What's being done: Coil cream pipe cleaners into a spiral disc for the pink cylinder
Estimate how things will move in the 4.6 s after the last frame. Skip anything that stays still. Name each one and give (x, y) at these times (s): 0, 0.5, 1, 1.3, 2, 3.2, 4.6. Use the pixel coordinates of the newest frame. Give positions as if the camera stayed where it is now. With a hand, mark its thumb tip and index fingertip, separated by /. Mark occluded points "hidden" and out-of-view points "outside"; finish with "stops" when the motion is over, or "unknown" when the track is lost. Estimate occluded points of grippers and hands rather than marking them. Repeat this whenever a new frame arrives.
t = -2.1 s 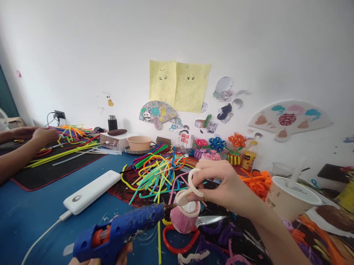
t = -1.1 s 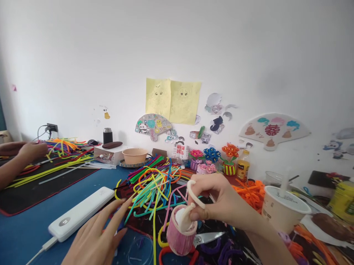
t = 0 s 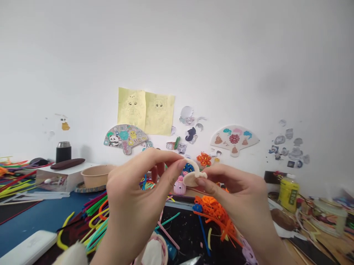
cream pipe cleaner spiral disc: (192, 177) (193, 178) (194, 177) (198, 173) (200, 169) (203, 165) (196, 174)
left hand: (182, 161)/(185, 167) (182, 164)/(189, 169) (185, 165)/(190, 168) (184, 165)/(190, 168) (185, 166)/(192, 167) (190, 171)/(200, 155) (188, 168)/(193, 171)
right hand: (195, 179)/(195, 180) (194, 179)/(195, 182) (194, 179)/(195, 181) (198, 175)/(199, 176) (200, 172)/(202, 171) (198, 170)/(199, 168) (194, 176)/(193, 180)

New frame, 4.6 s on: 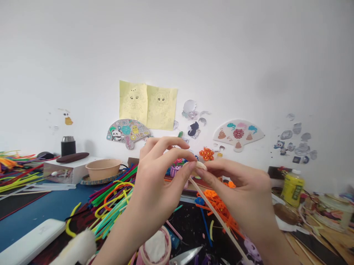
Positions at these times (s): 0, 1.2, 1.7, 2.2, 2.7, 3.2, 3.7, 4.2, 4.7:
cream pipe cleaner spiral disc: (200, 167) (197, 174) (197, 177) (197, 177) (197, 178) (195, 166) (195, 167) stops
left hand: (192, 161)/(197, 164) (188, 164)/(196, 171) (187, 167)/(196, 178) (188, 167)/(197, 177) (188, 167)/(197, 176) (181, 157)/(189, 161) (182, 160)/(189, 163) (183, 163)/(189, 167) (182, 162)/(187, 166)
right hand: (197, 170)/(196, 173) (197, 175)/(199, 182) (198, 175)/(199, 184) (199, 175)/(199, 185) (197, 175)/(198, 186) (198, 169)/(196, 172) (196, 170)/(196, 177) (197, 173)/(199, 182) (196, 174)/(196, 182)

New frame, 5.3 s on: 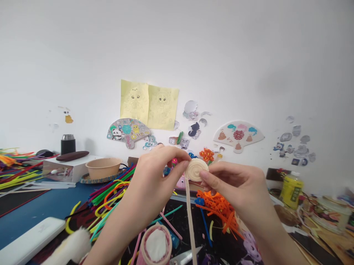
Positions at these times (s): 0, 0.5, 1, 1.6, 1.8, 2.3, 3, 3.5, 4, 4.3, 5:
cream pipe cleaner spiral disc: (197, 170) (198, 172) (197, 176) (194, 173) (194, 172) (193, 171) (193, 178) (193, 178) (193, 177) (190, 172) (192, 163)
left hand: (185, 163)/(190, 165) (186, 164)/(191, 166) (192, 168)/(194, 175) (187, 165)/(191, 171) (188, 163)/(190, 170) (186, 163)/(189, 168) (190, 173)/(190, 179) (190, 171)/(188, 180) (190, 170)/(188, 179) (182, 156)/(184, 162) (187, 162)/(187, 171)
right hand: (200, 173)/(200, 180) (200, 175)/(201, 183) (196, 176)/(201, 180) (222, 160)/(217, 158) (222, 157)/(227, 179) (199, 166)/(196, 167) (199, 175)/(197, 180) (198, 175)/(195, 180) (199, 173)/(195, 178) (197, 169)/(195, 172) (204, 162)/(201, 168)

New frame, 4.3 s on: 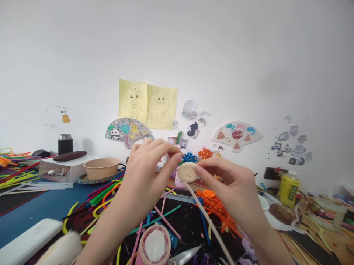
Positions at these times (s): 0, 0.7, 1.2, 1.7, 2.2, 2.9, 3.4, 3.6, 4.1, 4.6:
cream pipe cleaner spiral disc: (189, 172) (191, 163) (193, 170) (197, 164) (196, 158) (201, 168) (201, 164) (198, 168) (198, 174) (200, 175)
left hand: (181, 157)/(183, 163) (186, 162)/(186, 172) (189, 166)/(187, 179) (189, 160)/(189, 162) (189, 157)/(188, 160) (193, 166)/(193, 172) (194, 164)/(193, 171) (190, 161)/(190, 167) (190, 167)/(190, 175) (192, 166)/(191, 175)
right hand: (196, 169)/(194, 172) (203, 162)/(200, 168) (199, 169)/(197, 173) (204, 167)/(203, 169) (203, 163)/(202, 164) (204, 162)/(203, 162) (205, 164)/(201, 161) (197, 168)/(195, 168) (195, 175)/(195, 178) (198, 175)/(198, 180)

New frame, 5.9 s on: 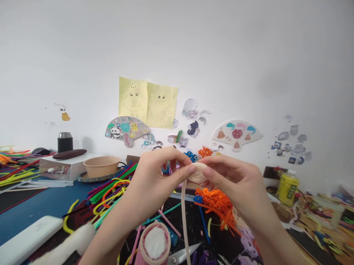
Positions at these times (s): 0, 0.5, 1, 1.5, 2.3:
left hand: (196, 165)/(193, 174) (197, 169)/(193, 180) (198, 170)/(196, 180) (197, 175)/(194, 183) (98, 230)/(106, 217)
right hand: (198, 167)/(197, 168) (202, 164)/(199, 167) (199, 174)/(198, 180) (198, 180)/(199, 178) (191, 173)/(191, 177)

